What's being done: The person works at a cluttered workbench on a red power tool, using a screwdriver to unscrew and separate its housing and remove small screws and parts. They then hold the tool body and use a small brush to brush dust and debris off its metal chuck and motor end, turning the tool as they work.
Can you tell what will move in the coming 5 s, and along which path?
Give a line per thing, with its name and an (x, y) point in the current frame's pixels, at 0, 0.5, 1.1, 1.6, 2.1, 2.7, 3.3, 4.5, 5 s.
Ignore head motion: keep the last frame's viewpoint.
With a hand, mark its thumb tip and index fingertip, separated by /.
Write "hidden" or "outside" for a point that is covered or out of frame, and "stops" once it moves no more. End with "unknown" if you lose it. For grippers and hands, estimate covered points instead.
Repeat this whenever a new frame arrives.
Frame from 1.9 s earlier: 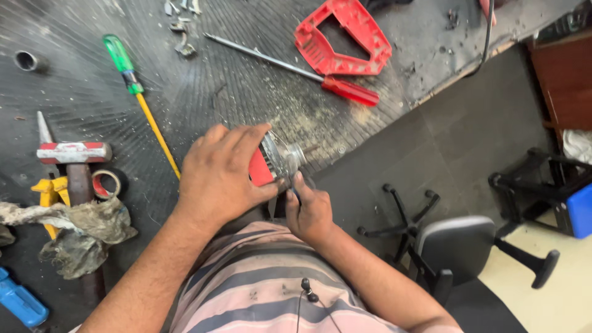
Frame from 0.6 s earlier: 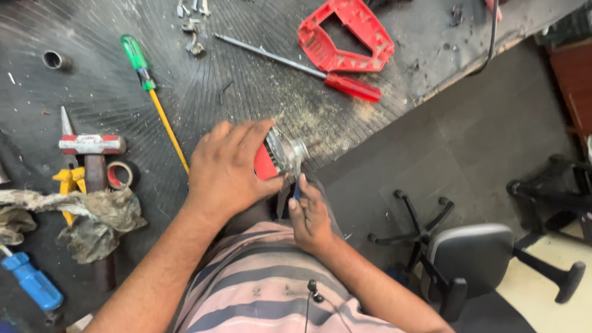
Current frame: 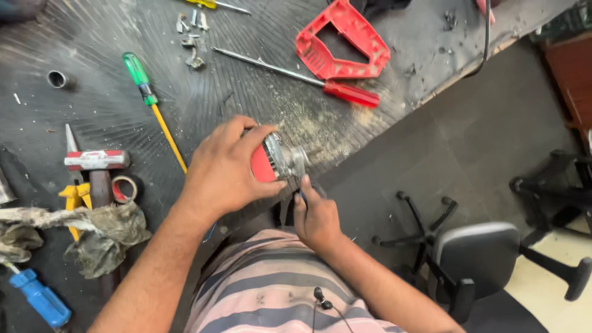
red power tool body with metal gear head: (261, 161) (246, 140) (243, 135) (241, 137) (244, 141) (246, 138) (249, 150) (257, 158) (253, 155)
small blue-handled brush: (303, 192) (297, 171) (286, 170) (286, 153) (308, 168) (300, 143) (303, 150) (306, 167) (304, 169)
left hand: (279, 184)/(272, 126) (265, 161)/(243, 98) (264, 153)/(239, 97) (265, 152)/(226, 85) (269, 158)/(253, 105) (264, 166)/(248, 103) (274, 165)/(243, 114) (284, 176)/(246, 124) (280, 169)/(241, 117)
right hand: (299, 195)/(304, 169) (295, 186)/(299, 156) (284, 182)/(286, 143) (287, 164)/(283, 132) (307, 186)/(314, 153) (303, 154)/(298, 124) (309, 165)/(292, 138) (314, 182)/(304, 156) (305, 178)/(300, 152)

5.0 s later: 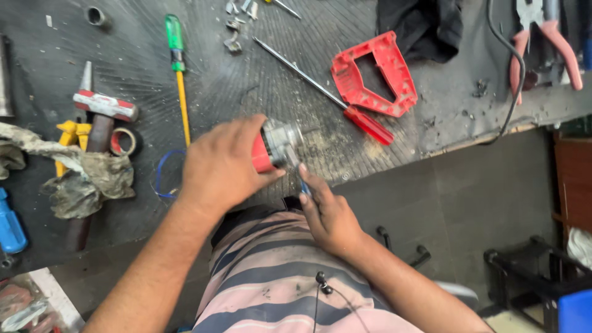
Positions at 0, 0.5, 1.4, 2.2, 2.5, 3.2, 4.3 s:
small blue-handled brush: (302, 183) (299, 175) (291, 143) (296, 167) (295, 160) (322, 200) (302, 192)
right hand: (300, 192)/(304, 166) (301, 191)/(300, 160) (301, 174)/(295, 143) (300, 188)/(305, 156) (299, 183)/(300, 151) (323, 211)/(324, 183) (301, 206)/(306, 173)

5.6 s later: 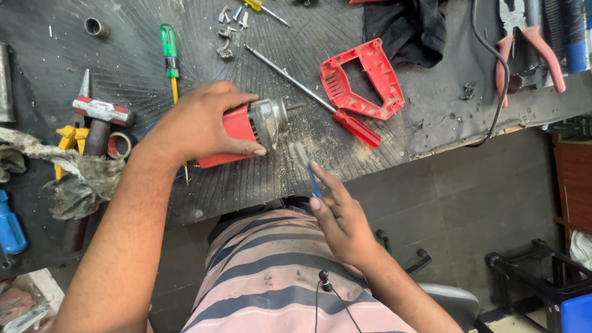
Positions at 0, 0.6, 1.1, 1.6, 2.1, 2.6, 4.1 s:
red power tool body with metal gear head: (239, 130) (251, 148) (258, 151) (255, 149) (251, 145) (247, 144) (246, 132)
small blue-handled brush: (313, 183) (294, 171) (296, 167) (291, 179) (287, 191) (317, 197) (289, 136)
left hand: (259, 157)/(254, 97) (277, 168)/(246, 113) (281, 167)/(250, 115) (279, 167)/(249, 114) (273, 167)/(245, 111) (271, 173)/(250, 104) (263, 156)/(251, 104)
right hand: (314, 204)/(318, 165) (295, 191)/(298, 158) (297, 187)/(300, 154) (292, 193)/(298, 161) (287, 206)/(292, 174) (319, 214)/(320, 182) (291, 160)/(294, 131)

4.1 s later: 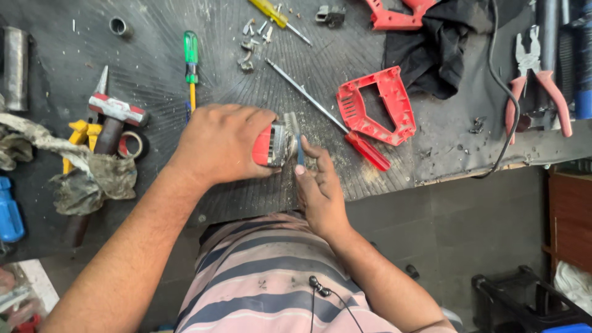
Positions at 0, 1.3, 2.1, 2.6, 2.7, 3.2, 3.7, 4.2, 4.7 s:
red power tool body with metal gear head: (259, 145) (263, 141) (261, 139) (262, 140) (262, 139) (262, 138) (261, 140) (261, 136) (257, 117)
small blue-handled brush: (300, 151) (300, 147) (288, 164) (302, 174) (303, 169) (299, 158) (294, 178) (297, 151) (297, 143)
left hand: (273, 170)/(268, 118) (278, 168)/(264, 118) (278, 169)/(266, 114) (279, 167)/(266, 116) (278, 166)/(267, 115) (276, 164)/(263, 115) (275, 167)/(267, 115) (275, 163)/(263, 115) (274, 150)/(269, 87)
right hand: (300, 175)/(304, 147) (303, 169)/(300, 145) (288, 187)/(291, 157) (299, 186)/(309, 157) (300, 181)/(311, 154) (293, 188)/(301, 161) (290, 188)/(299, 160) (292, 179)/(296, 153) (298, 169)/(302, 142)

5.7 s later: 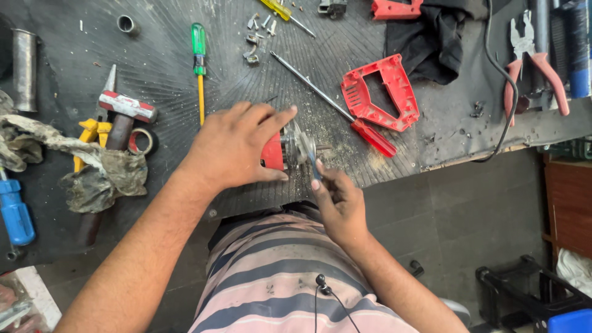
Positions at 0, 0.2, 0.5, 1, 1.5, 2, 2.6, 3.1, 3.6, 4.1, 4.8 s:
red power tool body with metal gear head: (270, 150) (269, 148) (270, 153) (271, 154) (272, 154) (274, 153) (270, 150) (273, 145) (275, 174) (276, 166) (277, 166)
small blue-handled brush: (314, 169) (309, 159) (308, 168) (308, 163) (299, 192) (304, 169) (302, 197) (316, 182) (328, 203) (324, 168) (320, 175)
left hand: (281, 178)/(289, 109) (282, 176)/(290, 108) (283, 179)/(289, 112) (283, 183)/(294, 118) (280, 179)/(294, 121) (286, 184)/(295, 117) (281, 182)/(286, 112) (285, 171)/(279, 114) (288, 203)/(279, 140) (284, 190)/(278, 139) (287, 184)/(278, 138)
right hand: (315, 188)/(318, 172) (309, 172)/(309, 157) (309, 181)/(310, 162) (312, 188)/(314, 171) (300, 205)/(299, 187) (309, 195)/(312, 178) (306, 208)/(307, 198) (320, 197)/(321, 182) (332, 216)/(333, 197) (333, 196)/(326, 182) (331, 203)/(324, 188)

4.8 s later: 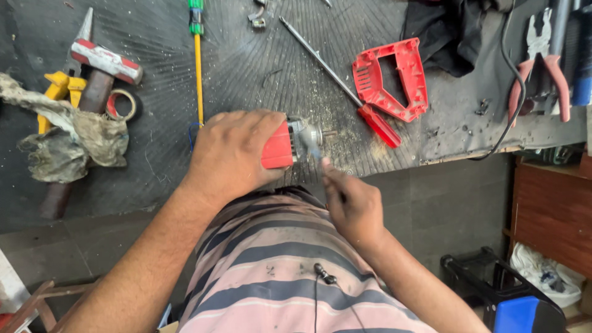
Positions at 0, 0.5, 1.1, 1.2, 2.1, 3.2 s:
small blue-handled brush: (318, 158) (312, 170) (313, 172) (310, 169) (309, 161) (339, 159)
left hand: (284, 166)/(279, 114) (287, 165)/(279, 113) (285, 167)/(281, 117) (284, 166)/(280, 114) (278, 162)/(276, 110) (296, 168)/(291, 130)
right hand: (326, 188)/(322, 173) (322, 193)/(316, 177) (324, 199)/(319, 186) (323, 192)/(319, 179) (311, 176)/(309, 160) (349, 206)/(354, 171)

